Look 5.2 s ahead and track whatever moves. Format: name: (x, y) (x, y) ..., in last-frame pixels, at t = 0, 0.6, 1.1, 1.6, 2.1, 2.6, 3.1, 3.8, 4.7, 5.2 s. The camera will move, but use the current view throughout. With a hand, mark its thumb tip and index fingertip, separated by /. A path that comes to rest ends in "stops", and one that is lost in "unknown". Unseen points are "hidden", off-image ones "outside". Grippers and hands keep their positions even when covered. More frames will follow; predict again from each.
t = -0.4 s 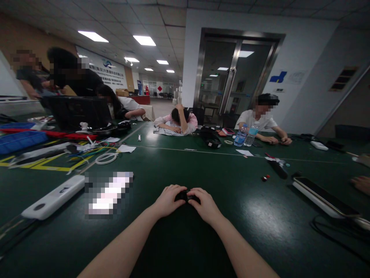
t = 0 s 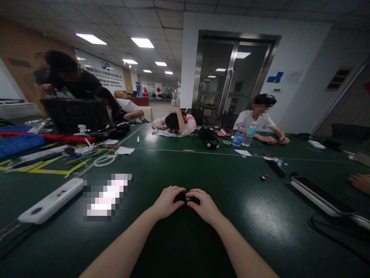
small USB receiver: hidden (189, 197) (188, 198) (188, 197) (189, 196) (189, 195) (193, 190) (200, 186) (204, 183) (198, 187)
right hand: (190, 203)/(186, 196) (192, 201)/(188, 193) (191, 203)/(188, 193) (189, 204)/(187, 197) (189, 203)/(187, 197) (191, 198)/(189, 194) (195, 193)/(193, 188) (201, 188)/(199, 183) (206, 185)/(204, 180) (199, 189)/(199, 184)

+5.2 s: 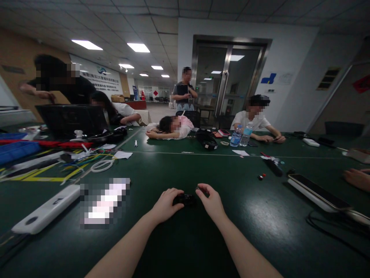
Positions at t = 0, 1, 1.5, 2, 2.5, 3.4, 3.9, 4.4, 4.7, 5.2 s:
small USB receiver: (197, 188) (191, 196) (188, 200) stops
right hand: (198, 191)/(197, 185) (188, 205)/(185, 196) (191, 205)/(188, 194) stops

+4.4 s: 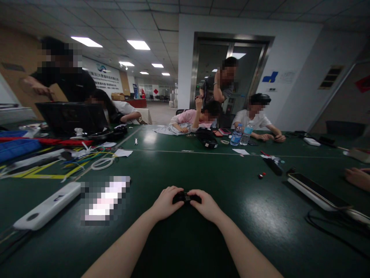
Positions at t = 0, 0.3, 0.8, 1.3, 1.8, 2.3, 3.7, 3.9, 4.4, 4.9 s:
small USB receiver: (187, 198) (187, 198) (187, 197) (190, 193) (193, 190) (195, 189) hidden hidden (186, 196) (187, 196)
right hand: (192, 202)/(187, 194) (192, 202)/(187, 194) (191, 202)/(187, 195) (189, 201)/(187, 196) (194, 193)/(192, 187) (197, 191)/(194, 185) (188, 200)/(186, 194) (188, 202)/(184, 196) (190, 201)/(188, 189) (191, 201)/(188, 190)

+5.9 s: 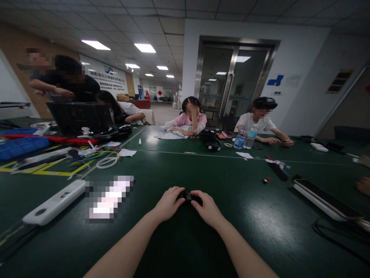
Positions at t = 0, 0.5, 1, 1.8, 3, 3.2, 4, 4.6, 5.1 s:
small USB receiver: (189, 197) (189, 197) (189, 198) hidden (200, 187) (202, 187) (192, 194) hidden hidden
right hand: (193, 202)/(191, 194) (193, 201)/(190, 194) (194, 202)/(190, 194) (190, 205)/(188, 200) (203, 189)/(201, 184) (203, 189)/(202, 183) (194, 197)/(193, 192) (191, 205)/(187, 197) (191, 203)/(187, 197)

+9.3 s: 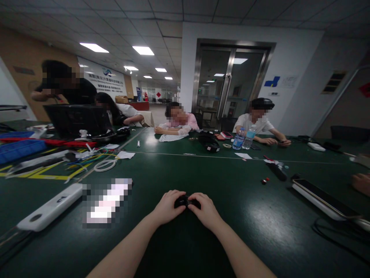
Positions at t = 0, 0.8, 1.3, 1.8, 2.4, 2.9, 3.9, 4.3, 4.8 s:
small USB receiver: hidden hidden (193, 195) (198, 189) (200, 188) (192, 194) hidden hidden hidden
right hand: (190, 205)/(188, 201) (190, 205)/(188, 201) (195, 198)/(193, 193) (201, 190)/(198, 187) (202, 191)/(201, 185) (194, 196)/(192, 193) (191, 207)/(187, 199) stops

